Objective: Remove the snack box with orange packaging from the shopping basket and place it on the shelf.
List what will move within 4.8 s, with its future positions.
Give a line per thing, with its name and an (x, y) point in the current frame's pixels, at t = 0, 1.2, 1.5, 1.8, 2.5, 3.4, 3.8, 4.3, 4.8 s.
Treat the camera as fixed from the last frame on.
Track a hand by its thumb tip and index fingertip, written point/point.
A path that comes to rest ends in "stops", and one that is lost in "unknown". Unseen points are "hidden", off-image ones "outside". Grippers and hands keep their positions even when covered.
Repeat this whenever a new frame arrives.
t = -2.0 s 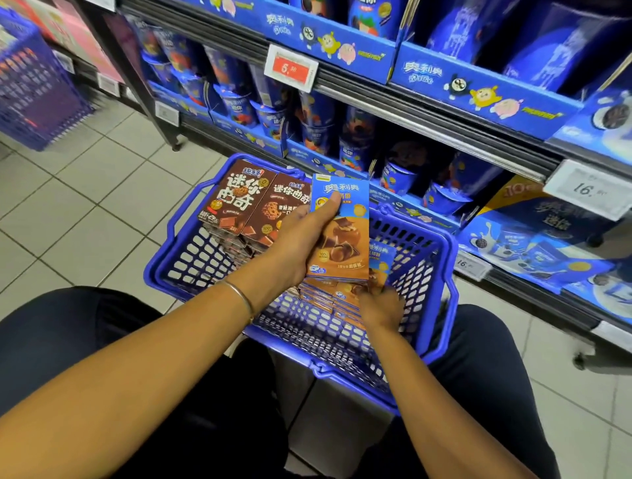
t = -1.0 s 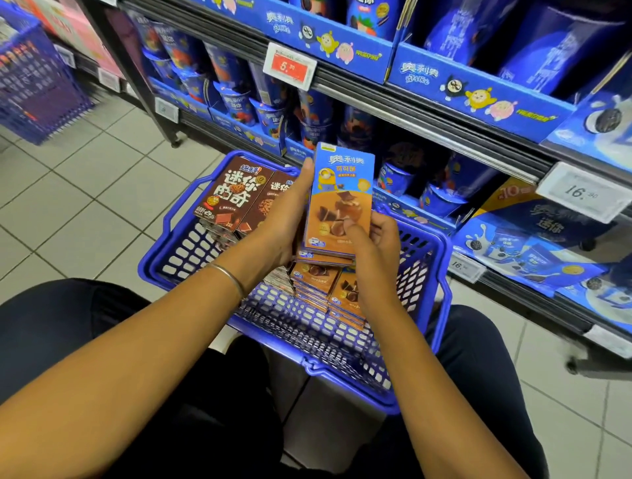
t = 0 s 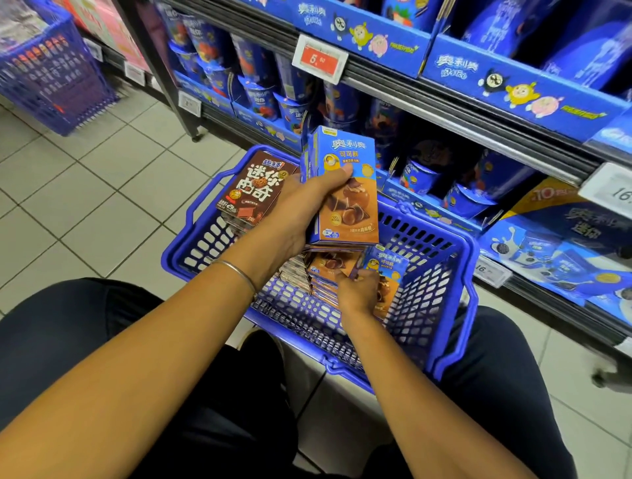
blue and orange Oreo snack box: (338, 247) (347, 244) (348, 250) (348, 243) (355, 249) hidden hidden hidden hidden
blue and orange Oreo snack box: (346, 188) (342, 236) (346, 243) (348, 236) (357, 241) hidden hidden hidden hidden
blue and orange Oreo snack box: (334, 263) (369, 174) (370, 179) (363, 172) (374, 175) (348, 173) (332, 158) hidden hidden
blue and orange Oreo snack box: (384, 277) (384, 277) (384, 277) (384, 277) (408, 262) (409, 166) (373, 119) hidden hidden
left hand: (351, 175)/(345, 181) (326, 130)/(354, 167) (368, 151)/(350, 167) (360, 159)/(343, 164) (372, 164)/(354, 168) (362, 165)/(340, 163) (350, 145)/(330, 158) unknown
right hand: (336, 270)/(353, 274) (382, 204)/(380, 189) (384, 208)/(378, 194) (403, 245)/(398, 254) (384, 278)/(399, 276) (416, 192)/(401, 182) (387, 176)/(370, 182) unknown

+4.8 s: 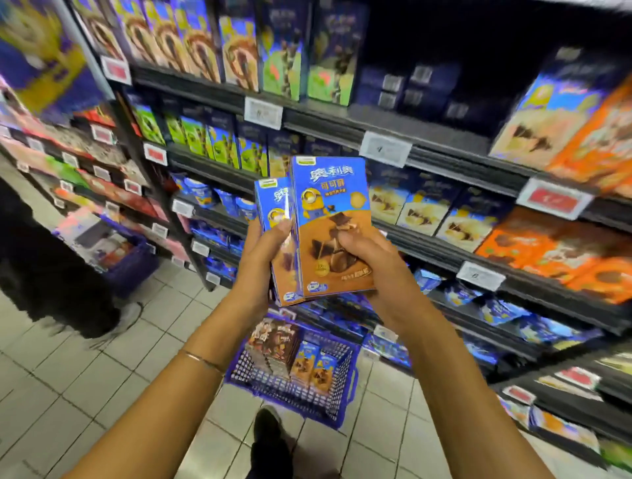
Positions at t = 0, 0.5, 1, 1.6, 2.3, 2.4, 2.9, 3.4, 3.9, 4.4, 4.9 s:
blue and orange Oreo snack box: (279, 240) (372, 3) outside outside outside outside outside outside outside outside hidden
blue and orange Oreo snack box: (333, 225) outside outside outside outside stops
left hand: (293, 225)/(293, 219) outside outside outside outside outside outside outside outside outside outside
right hand: (338, 238)/(327, 227) outside outside outside outside outside outside outside outside outside outside

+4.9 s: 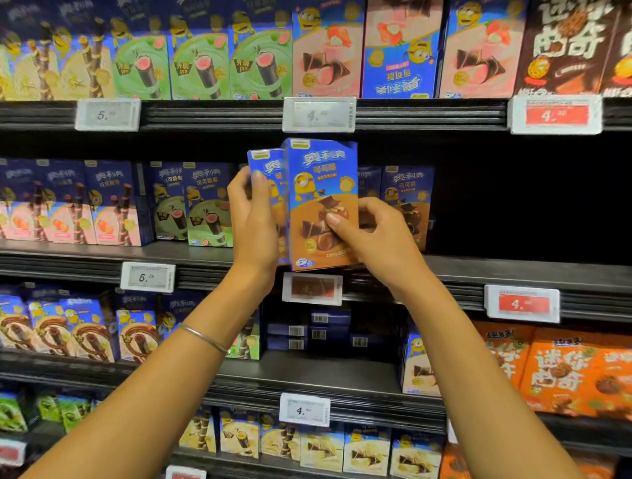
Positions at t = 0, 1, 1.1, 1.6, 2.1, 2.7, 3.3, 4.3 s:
blue and orange Oreo snack box: (271, 202) (299, 212) (304, 214) (312, 198) (306, 202) (306, 205) (305, 209) hidden
blue and orange Oreo snack box: (322, 204) (357, 209) (357, 210) (357, 210) (357, 210) (357, 210) (357, 210) hidden
blue and orange Oreo snack box: (407, 204) (407, 204) (407, 204) (416, 202) (419, 212) (410, 210) (410, 211) hidden
left hand: (258, 176)/(259, 174) (274, 197)/(262, 183) (280, 195)/(270, 183) (348, 196)/(298, 172) (338, 227)/(264, 190) (332, 226)/(275, 196) (308, 196)/(261, 195) outside
right hand: (329, 214)/(337, 210) (358, 210)/(389, 221) (372, 201)/(388, 208) (419, 222)/(436, 210) (408, 231)/(430, 217) (397, 232)/(417, 228) (407, 217)/(434, 210) outside

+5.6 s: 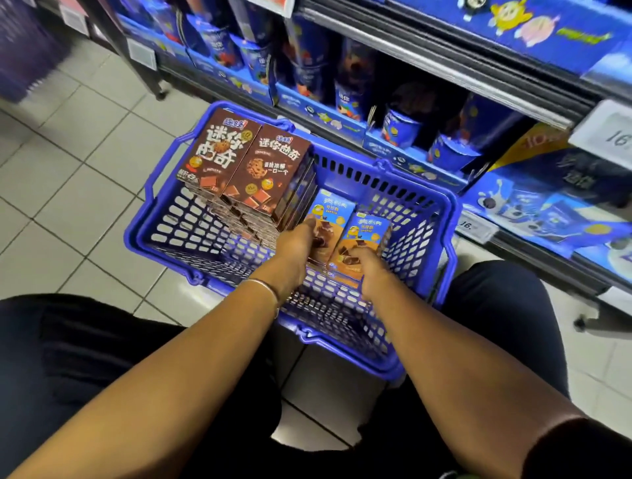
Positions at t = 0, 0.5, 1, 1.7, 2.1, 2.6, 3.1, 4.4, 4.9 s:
blue and orange Oreo snack box: (359, 245) (358, 235) (347, 194) (309, 169) (303, 175) (308, 170) (300, 154) (320, 217) (319, 218)
blue and orange Oreo snack box: (327, 227) (327, 227) (327, 227) (327, 227) (312, 245) (330, 241) (400, 138) (329, 133) (329, 135)
left hand: (315, 220)/(313, 235) (326, 197)/(319, 214) (354, 169)/(358, 203) (302, 140)/(321, 158) (298, 148)/(315, 165) (306, 140)/(322, 159) (300, 124)/(285, 138) (310, 132)/(312, 141) unknown
right hand: (346, 251)/(345, 253) (341, 234)/(349, 238) (334, 209)/(328, 207) (325, 246)/(333, 251) (306, 243)/(322, 245) (339, 241)/(348, 235) (408, 169)/(410, 168) (347, 211)/(339, 213) (312, 241)/(311, 248)

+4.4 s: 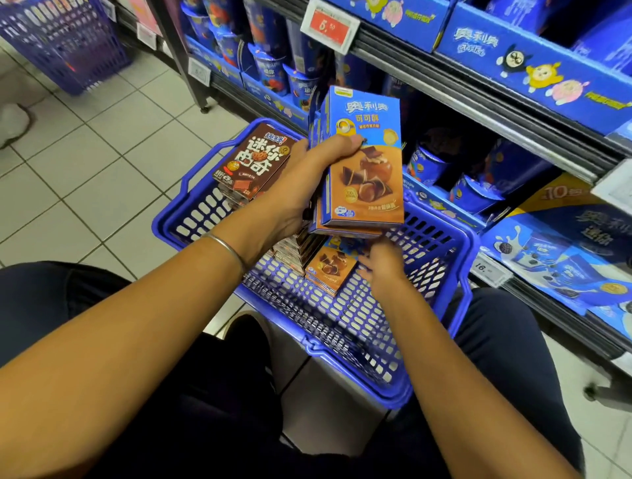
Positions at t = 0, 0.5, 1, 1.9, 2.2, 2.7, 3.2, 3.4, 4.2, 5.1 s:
blue and orange Oreo snack box: (344, 232) (342, 232) (341, 233) (332, 233) (339, 230) (337, 215) (340, 211) (340, 212) (327, 202) (336, 216)
blue and orange Oreo snack box: (362, 158) (360, 158) (358, 158) (345, 160) (319, 169) (310, 192) (308, 183) (309, 185) (314, 179) (323, 147)
blue and orange Oreo snack box: (333, 264) (326, 264) (342, 265) (409, 156) (367, 141) (352, 116) (354, 107) (356, 108) (336, 101) (351, 193)
blue and orange Oreo snack box: hidden hidden hidden (333, 264) (333, 264) (333, 264) (329, 259) (326, 261) (405, 193) (393, 91)
right hand: (368, 232)/(360, 234) (328, 259)/(325, 266) (366, 256)/(363, 263) (431, 170)/(415, 158) (447, 137)/(388, 143) (336, 268)/(345, 278) (319, 274)/(340, 271) (324, 271)/(341, 279) (419, 222)/(408, 211) (420, 108)/(391, 120)

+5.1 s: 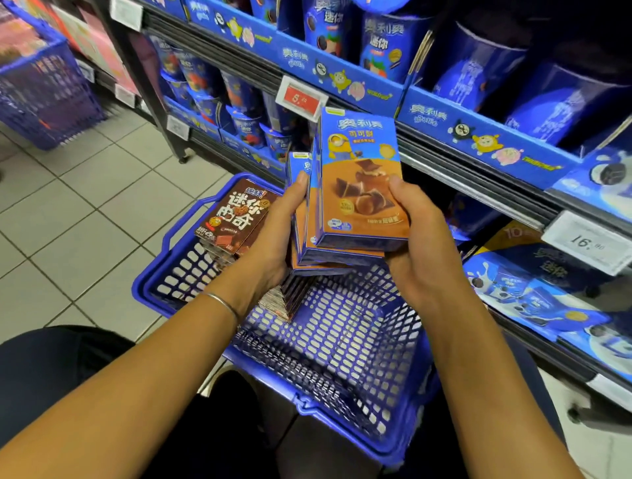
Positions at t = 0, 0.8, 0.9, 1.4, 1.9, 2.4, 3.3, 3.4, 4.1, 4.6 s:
blue and orange Oreo snack box: (302, 217) (265, 170) (234, 112) hidden hidden hidden hidden hidden hidden hidden
blue and orange Oreo snack box: (331, 252) (314, 236) (295, 200) hidden hidden hidden hidden hidden hidden hidden
blue and orange Oreo snack box: (361, 178) outside hidden hidden hidden hidden hidden hidden hidden hidden
left hand: (306, 179)/(333, 190) (270, 111)/(293, 160) (234, 27)/(278, 109) unknown
right hand: (385, 179)/(362, 186) (366, 65)/(300, 46) outside unknown

